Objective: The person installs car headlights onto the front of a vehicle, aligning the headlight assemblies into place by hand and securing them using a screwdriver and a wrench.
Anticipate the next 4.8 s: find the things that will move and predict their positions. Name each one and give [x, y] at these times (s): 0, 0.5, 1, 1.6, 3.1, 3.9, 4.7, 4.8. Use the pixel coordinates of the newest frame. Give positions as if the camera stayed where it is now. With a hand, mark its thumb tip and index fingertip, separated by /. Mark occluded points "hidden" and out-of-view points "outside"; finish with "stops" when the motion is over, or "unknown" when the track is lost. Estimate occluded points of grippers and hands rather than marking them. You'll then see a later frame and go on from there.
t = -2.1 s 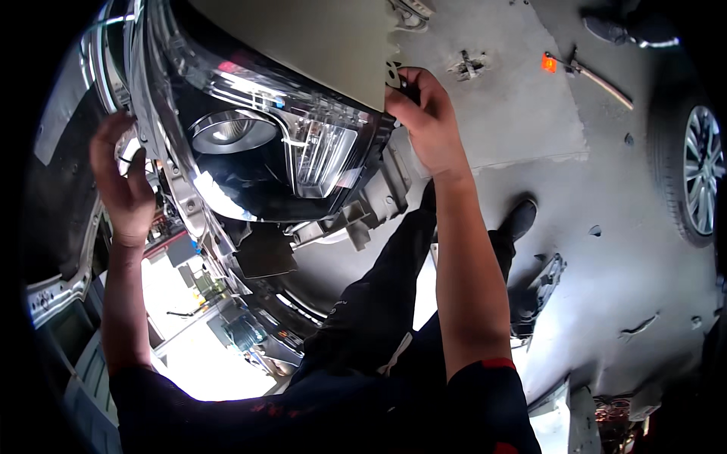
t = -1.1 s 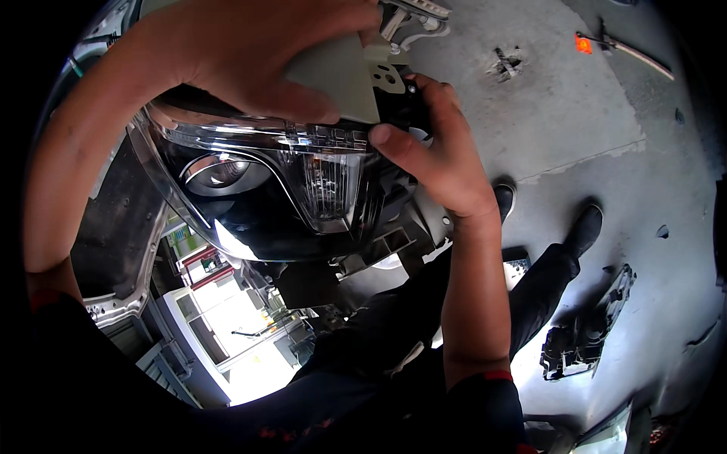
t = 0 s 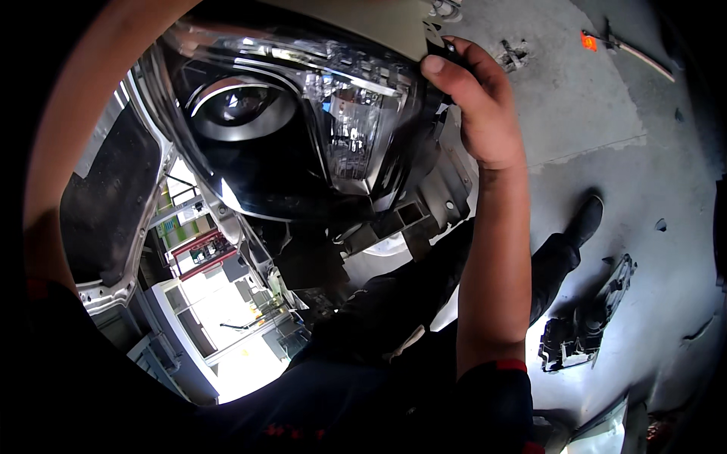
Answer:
car headlight assembly: [295, 119] [307, 50] [299, 5] outside [350, 26] [286, 141] [267, 158] [269, 161]
left hand: outside [264, 244]/[248, 228] [247, 238]/[228, 184] [243, 219]/[226, 178] [235, 219]/[229, 173] [219, 226]/[225, 179] [207, 231]/[214, 230] [208, 232]/[213, 232]
right hand: [429, 64]/[432, 47] [477, 51]/[464, 47] [527, 58]/[501, 54] [570, 45]/[542, 49] [546, 51]/[513, 49] [436, 86]/[453, 57] [420, 92]/[443, 45] [420, 95]/[442, 47]

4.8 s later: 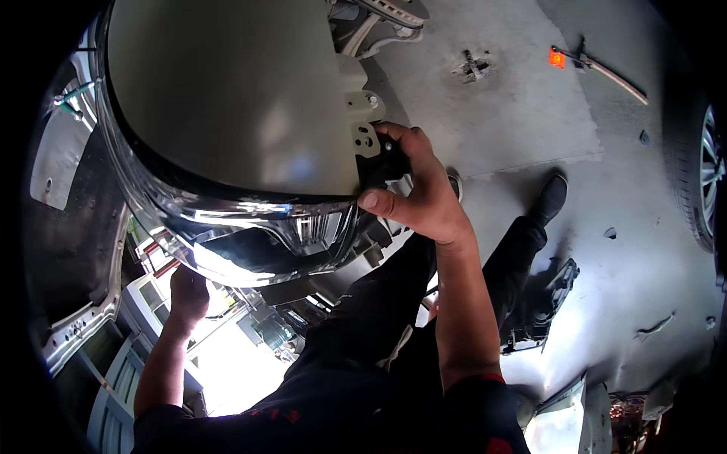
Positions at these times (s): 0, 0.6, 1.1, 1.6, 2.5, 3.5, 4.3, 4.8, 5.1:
car headlight assembly: [244, 230] [235, 238] [244, 230] [244, 218] [250, 205] [252, 164] [249, 127] [258, 127] [262, 120]
left hand: [199, 272]/[202, 270] [198, 276]/[194, 262] [197, 268]/[195, 259] [201, 262]/[197, 261] [204, 257]/[205, 246] [215, 264]/[210, 231] [223, 265]/[211, 233] [220, 265]/[205, 234] [222, 262]/[213, 233]
right hand: [354, 205]/[382, 132] [353, 176]/[377, 143] [358, 172]/[384, 142] [358, 166]/[385, 135] [368, 168]/[385, 135] [377, 180]/[394, 129] [377, 182]/[392, 158] [402, 174]/[411, 147] [406, 172]/[419, 143]

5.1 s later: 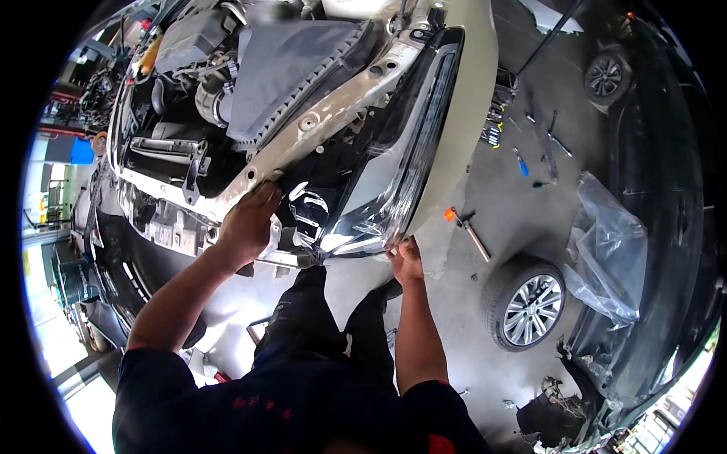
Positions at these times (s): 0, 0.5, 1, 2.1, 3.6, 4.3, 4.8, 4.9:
car headlight assembly: [377, 176] [391, 180] [396, 190] [369, 205] [346, 223] [360, 207] [368, 205] [368, 205]
left hand: [264, 217]/[280, 193] [271, 218]/[285, 190] [301, 270]/[308, 248] [314, 230]/[321, 219] [311, 230]/[313, 211] [310, 212]/[319, 210] [315, 204]/[326, 202] [316, 204]/[326, 201]
right hand: [406, 244]/[400, 232] [418, 246]/[409, 239] [419, 246]/[414, 234] [427, 236]/[415, 239] [414, 236]/[405, 229] [423, 233]/[409, 222] stops

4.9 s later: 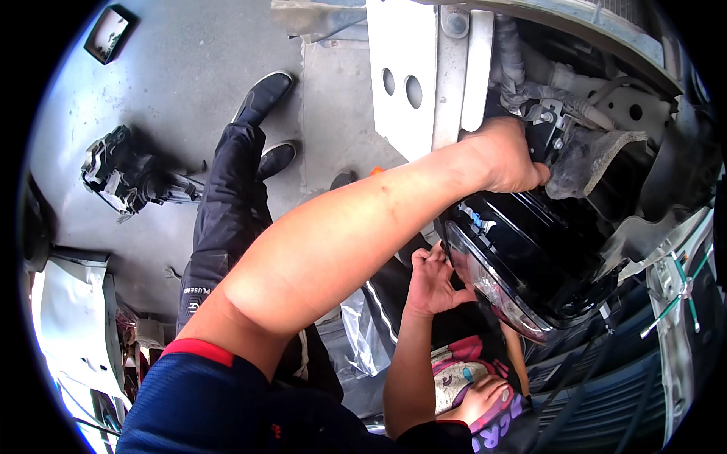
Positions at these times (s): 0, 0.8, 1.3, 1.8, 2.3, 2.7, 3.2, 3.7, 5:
car headlight assembly: [527, 259] [534, 267] [535, 269] [541, 264] [540, 247] [541, 265] [540, 269] [515, 232] [552, 279]
left hand: [539, 179]/[511, 154] [541, 180]/[514, 157] [535, 179]/[516, 148] [533, 178]/[511, 141] [456, 202]/[462, 148] [478, 188]/[493, 158] [478, 184]/[489, 158] [414, 169]/[414, 156] [613, 259]/[629, 238]
right hand: [478, 299]/[466, 254] [480, 300]/[463, 256] [481, 297]/[465, 252] [481, 297]/[460, 256] [481, 302]/[476, 245] [481, 309]/[477, 252] [482, 308]/[477, 252] [470, 288]/[462, 244] [452, 242]/[452, 221]

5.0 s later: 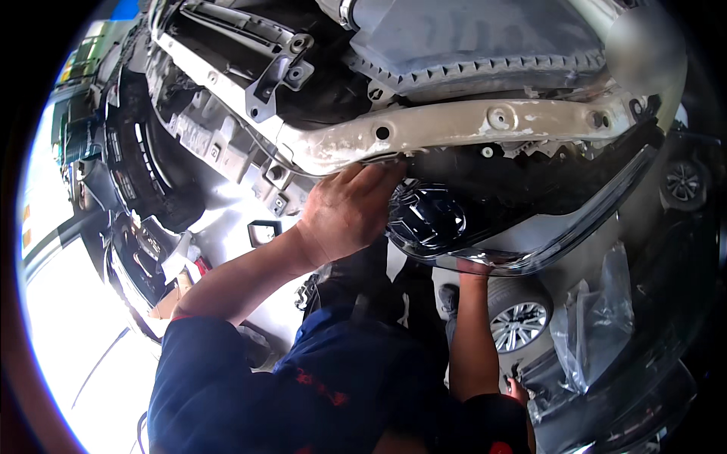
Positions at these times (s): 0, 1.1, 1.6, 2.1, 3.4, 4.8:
left hand: [373, 205]/[399, 165] [375, 198]/[402, 168] [312, 259]/[334, 237] [304, 345]/[312, 333] [386, 275]/[388, 272] [486, 409]/[477, 414]
right hand: [498, 232]/[486, 219] [498, 245]/[487, 232] [479, 308]/[474, 304] [496, 257]/[490, 255] [457, 412]/[464, 412] [461, 435]/[478, 434]

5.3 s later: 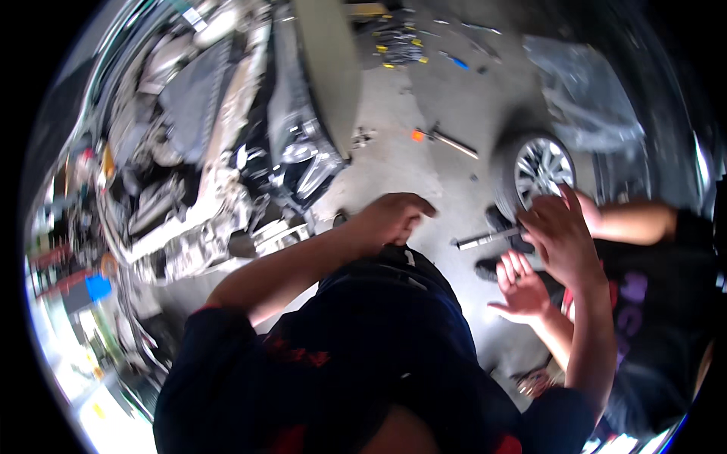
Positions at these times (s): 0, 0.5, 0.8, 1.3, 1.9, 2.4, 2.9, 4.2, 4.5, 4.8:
black-handled T socket wrench: [505, 235] [424, 225] [320, 220] [283, 182] [255, 127] [259, 121] [281, 114] [248, 123] [248, 122] [227, 141]
small metal bolt: hidden hidden hidden hidden [204, 204] [210, 196] [240, 169] [240, 160] hidden hidden
left hand: [421, 217]/[433, 221] [344, 257]/[339, 263] [255, 262]/[268, 280] [217, 222]/[227, 222] [199, 203]/[209, 194] [198, 196]/[219, 168] [233, 167]/[245, 150] [241, 156]/[244, 138] [247, 175]/[243, 166] [247, 181]/[242, 162]
right hand: [530, 235]/[524, 217] [434, 258]/[393, 220] [261, 227]/[262, 208] [218, 203]/[219, 175] [196, 131]/[208, 111] [204, 121]/[211, 106] [218, 138]/[217, 114] [185, 169]/[175, 155] [180, 167]/[178, 154] [184, 165]/[183, 148]

